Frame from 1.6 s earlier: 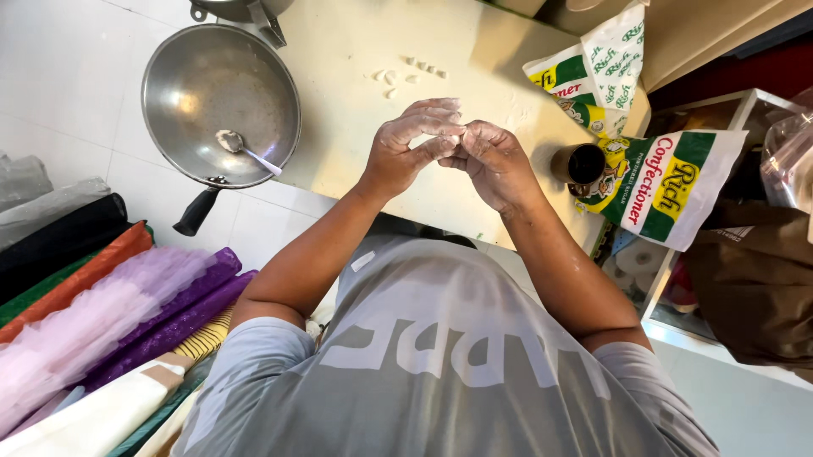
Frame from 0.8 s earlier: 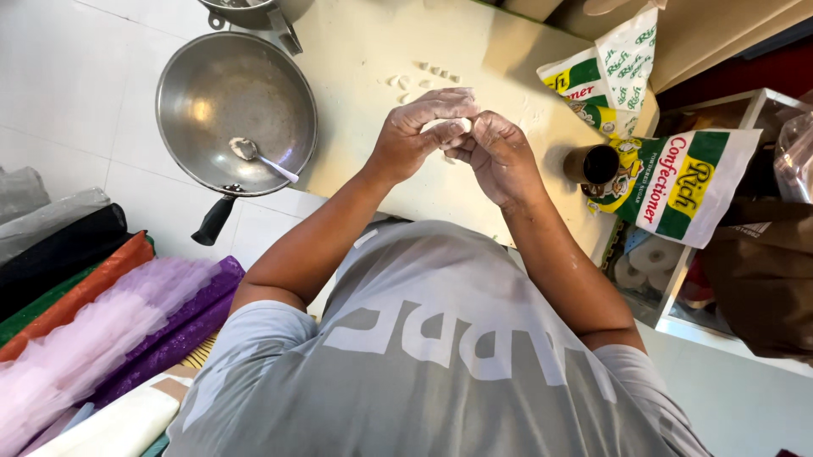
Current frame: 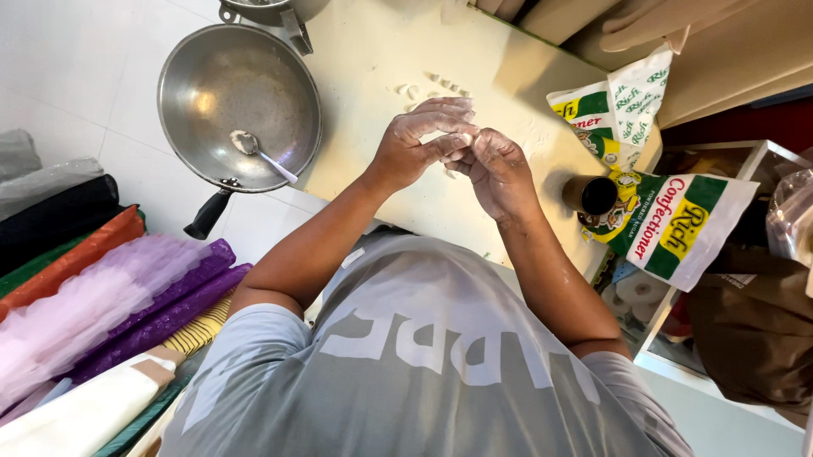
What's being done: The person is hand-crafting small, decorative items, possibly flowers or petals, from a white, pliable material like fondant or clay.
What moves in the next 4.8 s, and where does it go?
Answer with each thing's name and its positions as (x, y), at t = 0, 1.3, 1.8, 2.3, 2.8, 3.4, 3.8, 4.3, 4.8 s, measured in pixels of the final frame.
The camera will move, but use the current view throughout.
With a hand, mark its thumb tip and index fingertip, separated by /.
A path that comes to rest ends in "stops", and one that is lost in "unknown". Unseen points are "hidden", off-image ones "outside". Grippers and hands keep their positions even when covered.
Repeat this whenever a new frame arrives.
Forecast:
small white fondant piece: (467, 140) (463, 150) (469, 156) (469, 158) (468, 155) (466, 160) (463, 164) stops
left hand: (467, 139)/(471, 129) (465, 159)/(466, 140) (465, 162)/(474, 145) (467, 164)/(473, 152) (465, 160)/(471, 147) (463, 171)/(466, 144) (461, 174)/(466, 155) stops
right hand: (480, 142)/(468, 147) (477, 151)/(467, 159) (484, 154)/(466, 162) (482, 157)/(472, 165) (481, 155)/(470, 164) (475, 160)/(467, 165) (477, 162)/(465, 170) (477, 160)/(460, 168) (472, 165)/(462, 170)

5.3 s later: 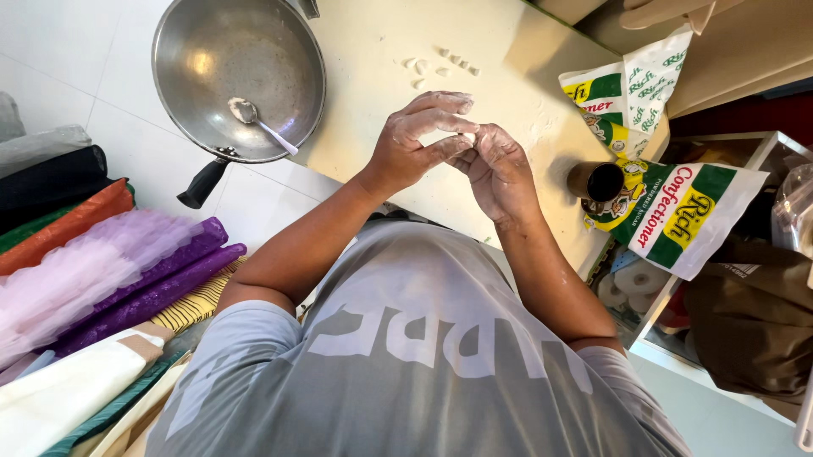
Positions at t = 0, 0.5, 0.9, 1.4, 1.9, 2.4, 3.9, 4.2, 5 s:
small white fondant piece: (471, 137) (465, 139) (469, 143) (471, 142) (469, 142) (470, 143) (471, 138) (490, 124) (466, 132)
left hand: (470, 141)/(475, 126) (469, 147)/(471, 131) (469, 148)/(473, 134) (470, 148)/(475, 133) (470, 149)/(475, 132) (467, 146)/(476, 127) (467, 135)/(473, 126) (434, 107)/(446, 80) (460, 144)/(463, 123)
right hand: (485, 137)/(472, 143) (478, 143)/(469, 148) (481, 144)/(470, 149) (483, 143)/(472, 148) (482, 140)/(469, 144) (484, 141)/(469, 146) (484, 132)/(467, 141) (500, 124)/(483, 133) (479, 134)/(469, 137)

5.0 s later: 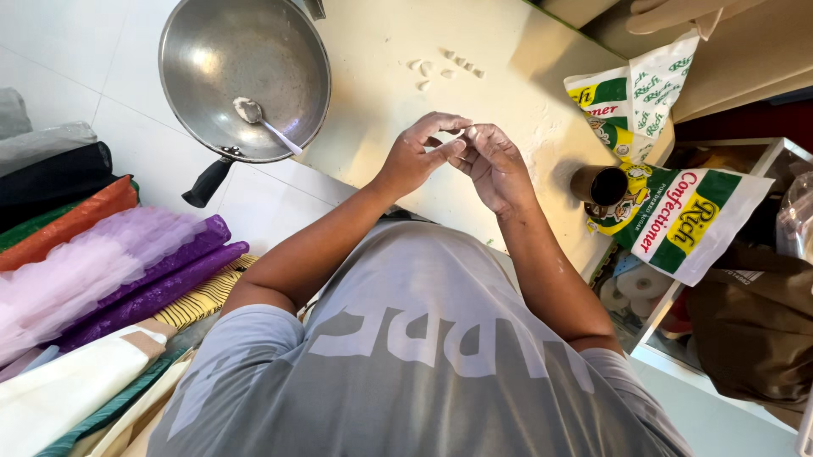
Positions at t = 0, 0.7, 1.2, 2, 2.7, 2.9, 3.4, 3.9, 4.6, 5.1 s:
small white fondant piece: (470, 132) (423, 57) (418, 41) hidden hidden hidden hidden hidden hidden hidden
small white fondant piece: hidden (466, 153) (466, 153) (466, 153) (466, 153) (466, 153) (466, 153) (466, 153) (463, 158) (452, 168)
left hand: (464, 144)/(467, 123) (436, 58)/(438, 47) (424, 41)/(426, 31) (428, 68)/(435, 55) (439, 77)/(438, 52) (459, 82)/(450, 52) (460, 70)/(478, 47) (476, 73)/(494, 58) (467, 163)/(470, 149) (459, 170)/(456, 160)
right hand: (482, 135)/(472, 137) (494, 145)/(481, 150) (500, 152)/(489, 156) (482, 160)/(479, 160) (484, 159)/(480, 162) (483, 161)/(480, 163) (483, 161)/(479, 162) (478, 165)/(481, 154) (471, 153)/(467, 156) (462, 168)/(457, 170)

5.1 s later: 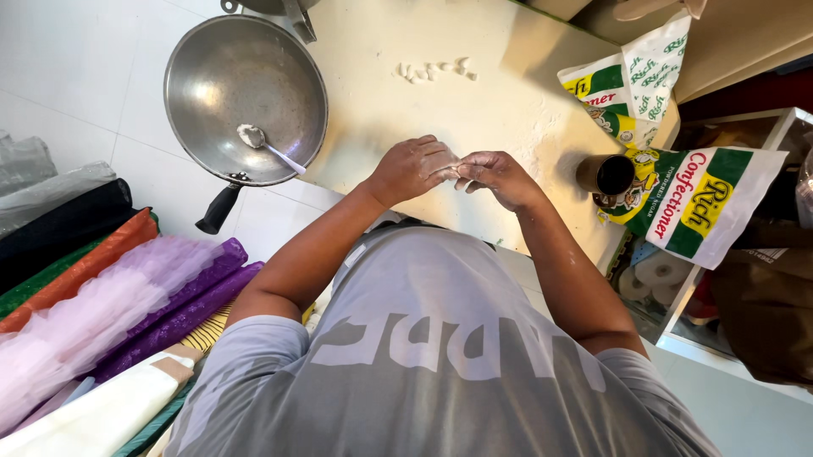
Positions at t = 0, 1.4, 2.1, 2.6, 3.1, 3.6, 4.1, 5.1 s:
small white fondant piece: (451, 171) (453, 147) (465, 148) stops
left hand: (457, 173)/(454, 164) (451, 143)/(450, 151) (464, 141)/(469, 151) (472, 143)/(475, 152) (468, 140)/(471, 150) stops
right hand: (461, 170)/(456, 173) (449, 151)/(452, 136) (462, 151)/(461, 135) (472, 151)/(472, 141) (467, 151)/(467, 136) (462, 155)/(462, 127) (462, 151)/(455, 125) (462, 149)/(465, 134)

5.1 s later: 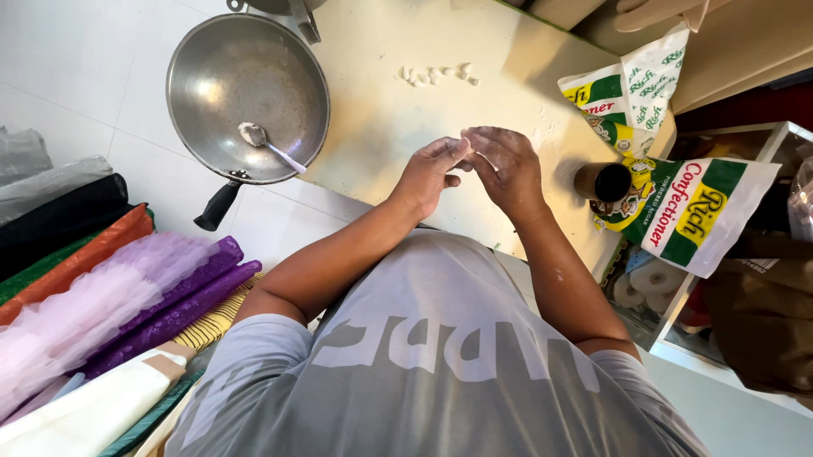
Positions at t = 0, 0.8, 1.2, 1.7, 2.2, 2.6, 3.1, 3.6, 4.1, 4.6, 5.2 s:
small white fondant piece: (469, 150) (471, 146) (474, 145) (470, 146) (471, 146) (472, 144) (470, 144) (470, 144) (475, 145) (478, 145) (488, 144)
left hand: (467, 140)/(467, 152) (470, 136)/(472, 151) (473, 139)/(474, 147) (466, 134)/(471, 144) (470, 139)/(471, 146) (468, 138)/(473, 142) (468, 134)/(475, 147) (467, 134)/(476, 144) (473, 136)/(477, 146) (473, 136)/(477, 149) (481, 135)/(485, 147)
right hand: (462, 152)/(465, 138) (465, 151)/(464, 133) (476, 147)/(475, 135) (463, 152)/(466, 125) (471, 143)/(465, 126) (473, 146)/(471, 133) (471, 147)/(469, 132) (474, 148)/(470, 136) (474, 149)/(476, 135) (475, 150)/(476, 137) (487, 146)/(489, 137)

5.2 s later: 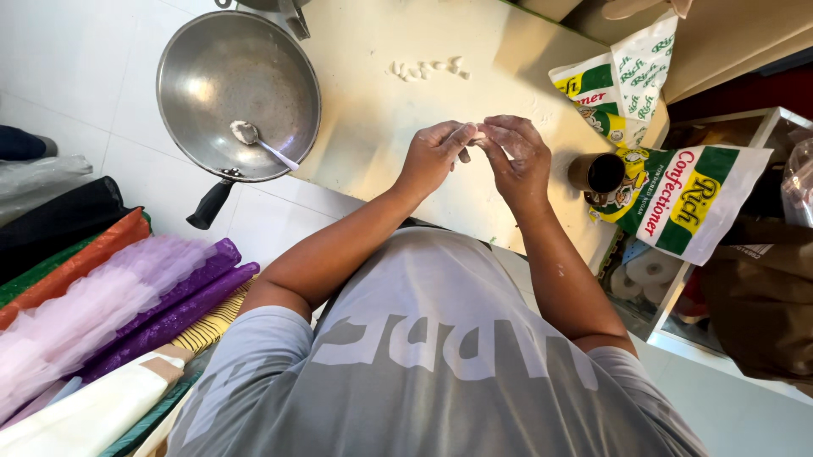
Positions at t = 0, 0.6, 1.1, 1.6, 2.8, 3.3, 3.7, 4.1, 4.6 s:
left hand: (473, 126)/(477, 138) (472, 127)/(476, 120) (480, 135)/(484, 114) (478, 125)/(482, 110) (483, 128)/(490, 113) (494, 139)/(496, 108) (532, 101)/(539, 42) (541, 102)/(552, 34) (561, 172)/(602, 102)
right hand: (478, 136)/(480, 127) (491, 126)/(487, 120) (494, 129)/(488, 141) (494, 125)/(481, 132) (498, 121)/(483, 132) (549, 99)/(492, 72) (517, 101)/(464, 69) (563, 92)/(511, 63) (568, 101)/(524, 52)

